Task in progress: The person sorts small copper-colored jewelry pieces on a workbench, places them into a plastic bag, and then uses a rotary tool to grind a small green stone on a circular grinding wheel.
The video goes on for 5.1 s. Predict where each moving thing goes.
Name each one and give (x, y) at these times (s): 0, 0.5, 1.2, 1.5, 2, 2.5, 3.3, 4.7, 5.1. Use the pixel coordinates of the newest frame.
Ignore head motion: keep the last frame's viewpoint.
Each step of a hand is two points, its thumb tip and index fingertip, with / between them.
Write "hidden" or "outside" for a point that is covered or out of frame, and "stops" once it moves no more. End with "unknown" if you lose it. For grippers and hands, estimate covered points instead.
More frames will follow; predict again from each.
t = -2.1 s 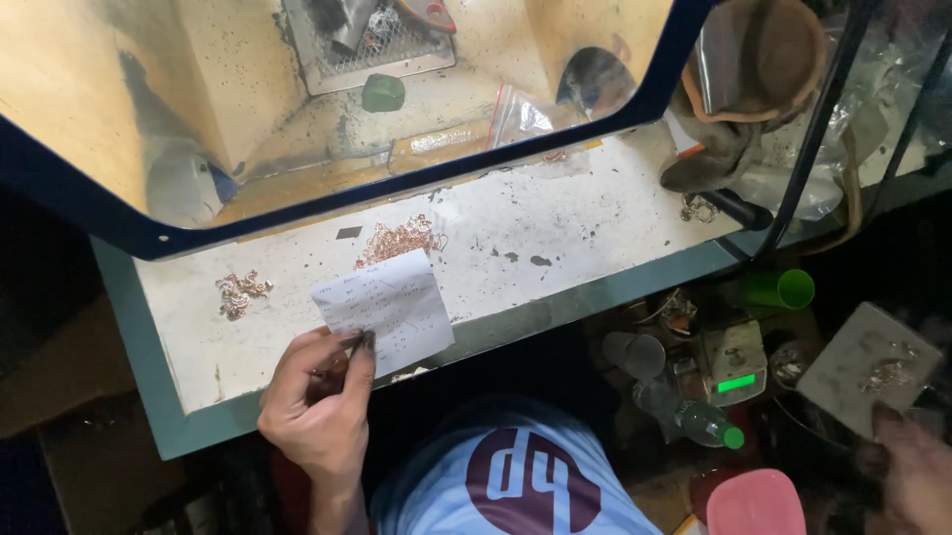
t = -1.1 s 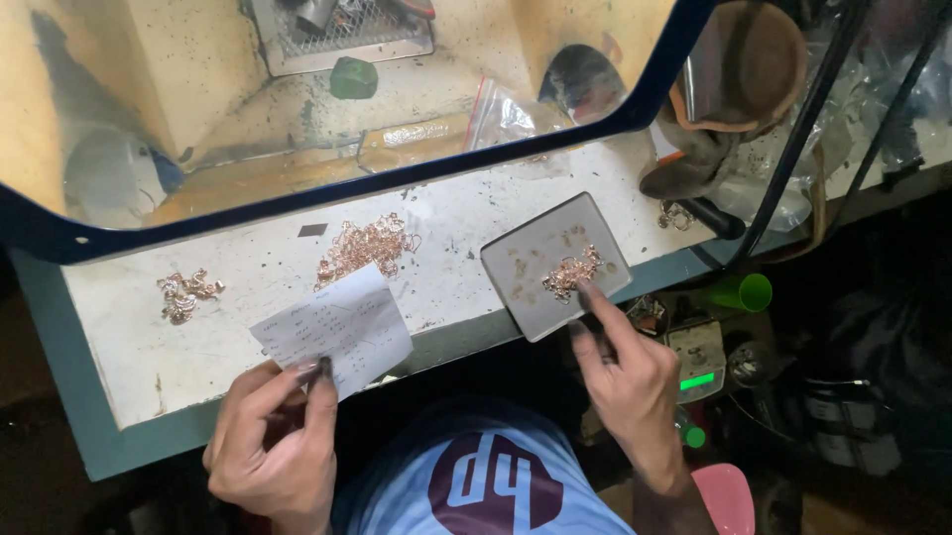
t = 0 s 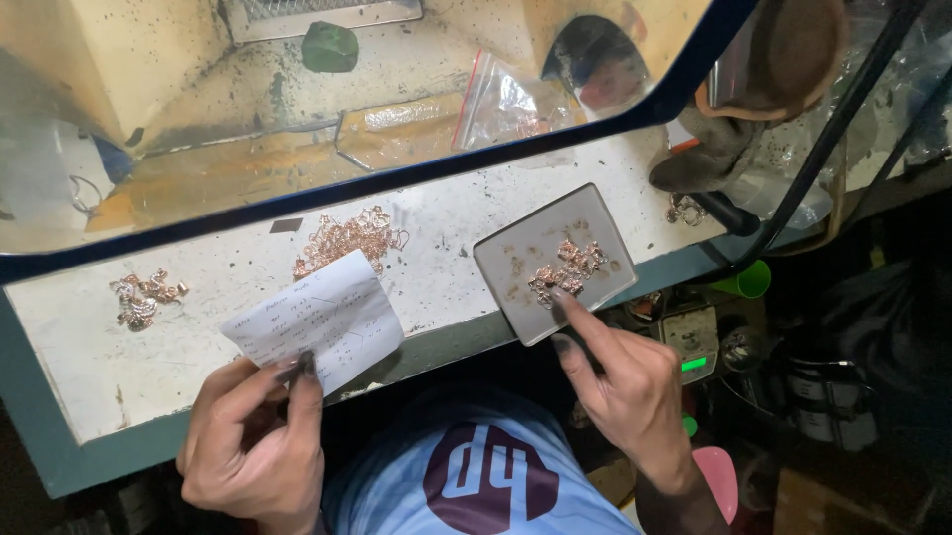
white handwritten paper slip: (317, 322) (309, 321) (305, 320) (301, 321) (301, 322) (302, 322) (290, 322) (309, 324) (309, 323)
single small copper-colored jewelry piece: hidden hidden hidden hidden hidden (590, 270) (685, 268) (514, 201) (514, 201)
left hand: (302, 354)/(281, 367) (296, 354)/(279, 363) (295, 354)/(276, 361) (290, 361)/(273, 359) (288, 363)/(272, 358) (288, 359)/(273, 365) (284, 358)/(260, 358) (293, 359)/(267, 366) (289, 360)/(267, 362)
right hand: (562, 345)/(564, 297) (579, 348)/(587, 299) (587, 322)/(598, 290) (580, 320)/(585, 294) (577, 278)/(594, 264) (596, 276)/(610, 261) (687, 273)/(680, 279) (682, 246)/(687, 232) (606, 294)/(578, 333)

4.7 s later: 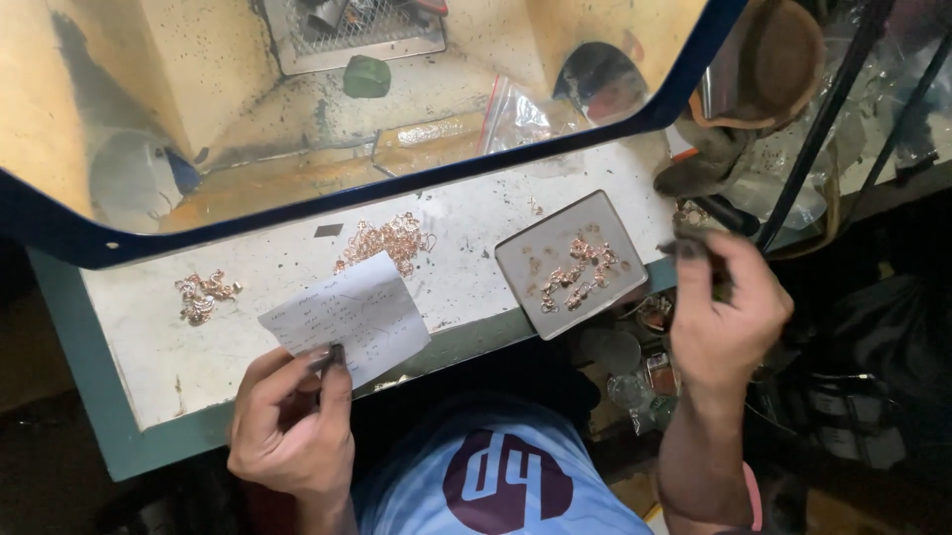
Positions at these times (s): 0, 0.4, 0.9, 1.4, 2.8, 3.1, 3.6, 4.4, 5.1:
white handwritten paper slip: (348, 320) (348, 318) (344, 315) (330, 307) (335, 315) (333, 316) (323, 320) stops
square metal weighing tray: (571, 263) (565, 265) (590, 271) (762, 359) (701, 345) (699, 345) (710, 345) stops
small batch of copper-colored jewelry pieces: (579, 270) (575, 272) (601, 280) (767, 370) (701, 349) (699, 350) (711, 350) stops
left hand: (333, 352)/(311, 356) (330, 352)/(312, 352) (327, 344)/(313, 347) (316, 342)/(295, 342) (322, 342)/(303, 351) (318, 348)/(303, 352) (317, 349)/(296, 365) (324, 346)/(290, 381) (316, 346)/(273, 377)
right hand: (687, 241)/(691, 229) (619, 293)/(593, 332) (633, 301)/(612, 339) (797, 395)/(783, 413) (717, 378)/(715, 380) (722, 374)/(714, 381) (850, 442)/(838, 438) (480, 363)/(478, 358) (494, 368)/(489, 362)

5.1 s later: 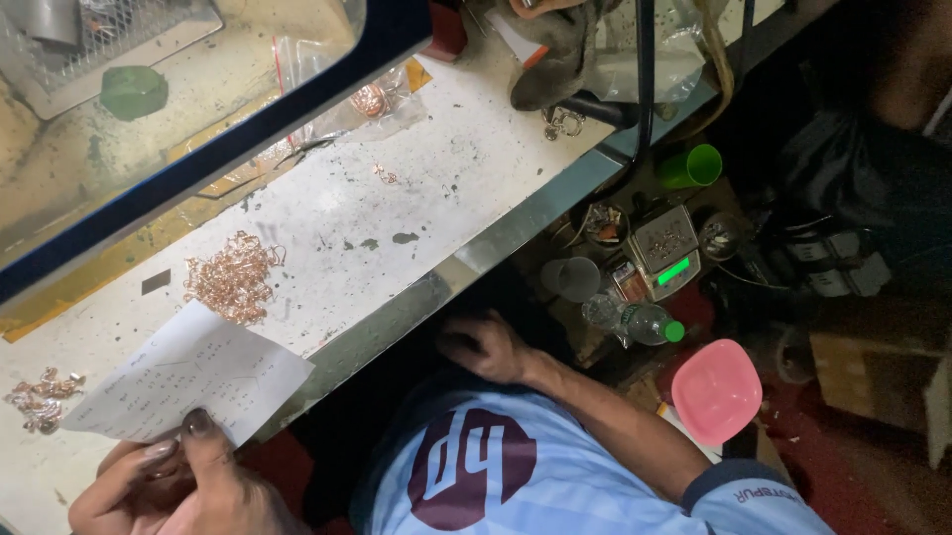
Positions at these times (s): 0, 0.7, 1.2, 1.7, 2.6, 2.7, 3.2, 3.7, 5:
white handwritten paper slip: (193, 377) (256, 350) (283, 340) (353, 391) (382, 418) (376, 406) (377, 423) (371, 433) (328, 350)
left hand: (194, 410)/(150, 461) (248, 388)/(223, 406) (278, 371)/(238, 358) (322, 428)/(303, 400) (341, 433)/(318, 395) (331, 421)/(319, 397) (332, 427)/(322, 400) (329, 434)/(319, 415) (290, 376)/(269, 343)
right hand: (443, 346)/(438, 341) (539, 470)/(527, 379) (417, 306)/(437, 320) (434, 293)/(445, 311) (415, 290)/(427, 311) (421, 284)/(428, 306) (562, 335)/(700, 301) (541, 221)/(649, 193) (487, 215)/(630, 176)

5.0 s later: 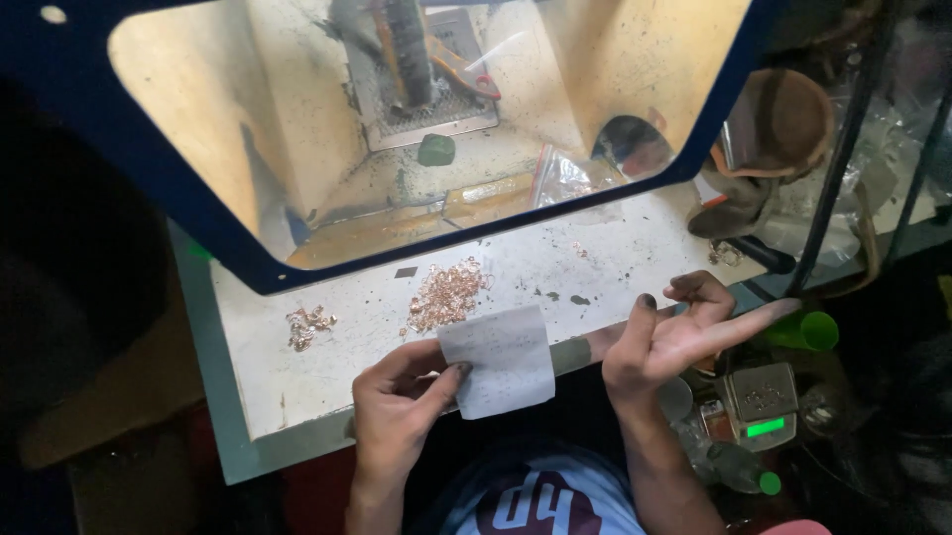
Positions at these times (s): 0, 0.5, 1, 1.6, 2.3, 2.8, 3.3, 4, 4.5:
white handwritten paper slip: (498, 361) (499, 355) (497, 388) (465, 433) (455, 434) (459, 431) (503, 427) (474, 409) (457, 406)
single small copper-colored jewelry piece: (580, 253) (580, 253) (580, 253) (515, 297) (526, 326) hidden hidden hidden hidden
left hand: (464, 371)/(457, 340) (460, 374)/(453, 336) (461, 399)/(453, 365) (433, 452)/(424, 430) (422, 456)/(412, 433) (428, 452)/(419, 434) (473, 446)/(465, 428) (447, 436)/(432, 418) (431, 428)/(401, 407)
right hand: (650, 300)/(789, 305) (635, 299)/(761, 282) (591, 283)/(617, 227) (524, 304)/(537, 255) (540, 333)/(579, 328) (497, 301)/(519, 257) (568, 434)/(557, 378) (892, 413)/(903, 410) (743, 440)/(756, 418)

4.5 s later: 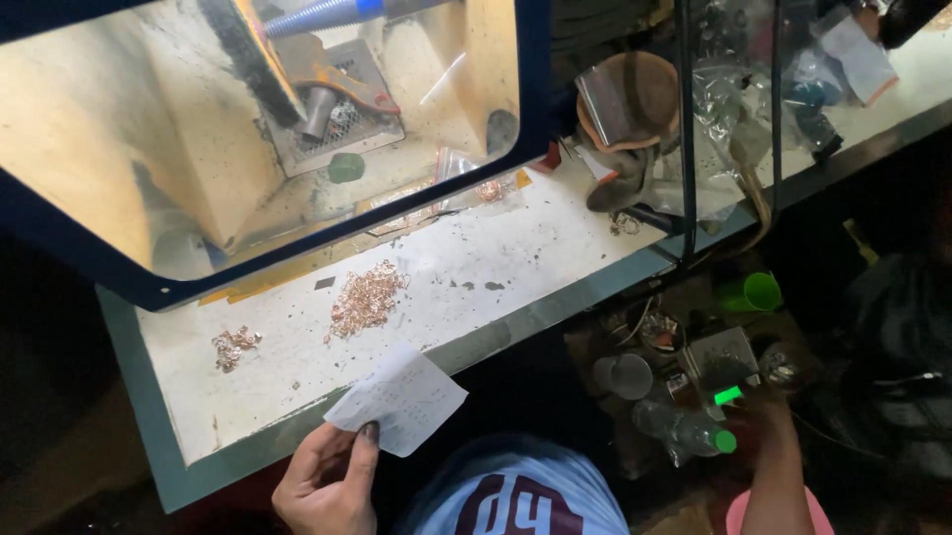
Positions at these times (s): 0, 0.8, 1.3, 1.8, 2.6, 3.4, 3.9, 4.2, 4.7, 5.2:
white handwritten paper slip: (399, 400) (374, 391) (377, 379) (354, 400) (398, 405) (412, 400) (424, 409) (419, 410) (436, 390) (502, 365)
square metal weighing tray: (723, 358) (732, 364) (832, 377) (633, 292) (582, 200) (589, 216) (598, 205) (619, 203) (584, 291) (521, 359)
small batch of copper-colored jewelry pieces: (724, 366) (735, 371) (832, 384) (632, 298) (530, 244) (517, 250) stops
left hand: (374, 424)/(344, 408) (351, 415)/(319, 407) (353, 404)/(326, 393) (325, 429)/(300, 419) (370, 436)/(351, 424) (387, 433)/(370, 422) (397, 445)/(386, 431) (395, 444)/(380, 431) (404, 409)/(397, 389) (466, 377)/(448, 350)
right hand: (722, 408)/(730, 385) (736, 395)/(753, 387) (854, 413)/(864, 398) (674, 326)/(678, 290) (581, 247)/(606, 228) (589, 258)/(617, 253) (595, 251)/(622, 245) (610, 252)/(643, 249) (591, 339)/(622, 309) (552, 392)/(555, 358)

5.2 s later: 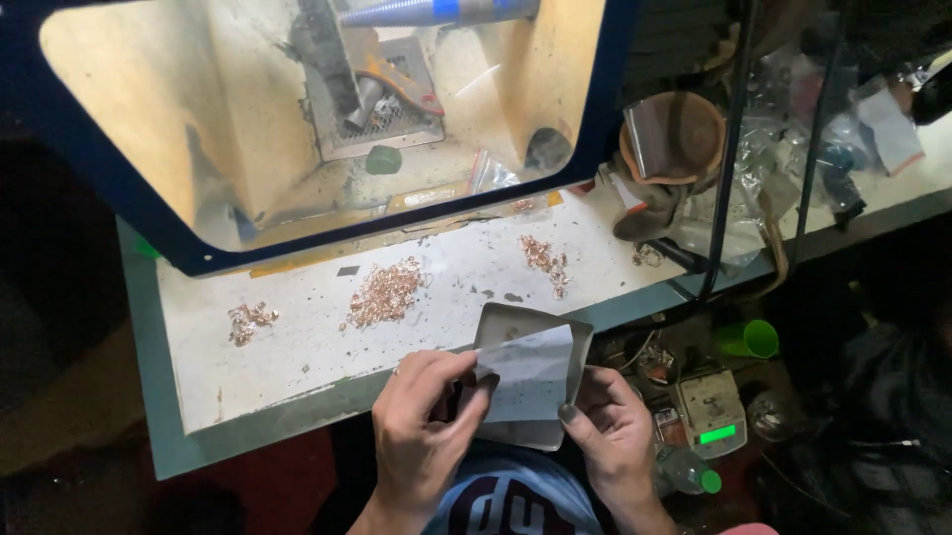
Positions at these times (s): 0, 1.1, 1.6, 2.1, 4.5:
white handwritten paper slip: (524, 374) (324, 403) (316, 403) (308, 404) hidden
square metal weighing tray: (528, 372) (802, 414) (718, 402) (717, 406) (650, 416)
left hand: (485, 381)/(473, 353) (292, 420)/(271, 414) unknown
right hand: (564, 409)/(569, 375) (787, 440)/(803, 448) (720, 423)/(740, 428) (727, 433)/(746, 435) (680, 254)/(691, 249)

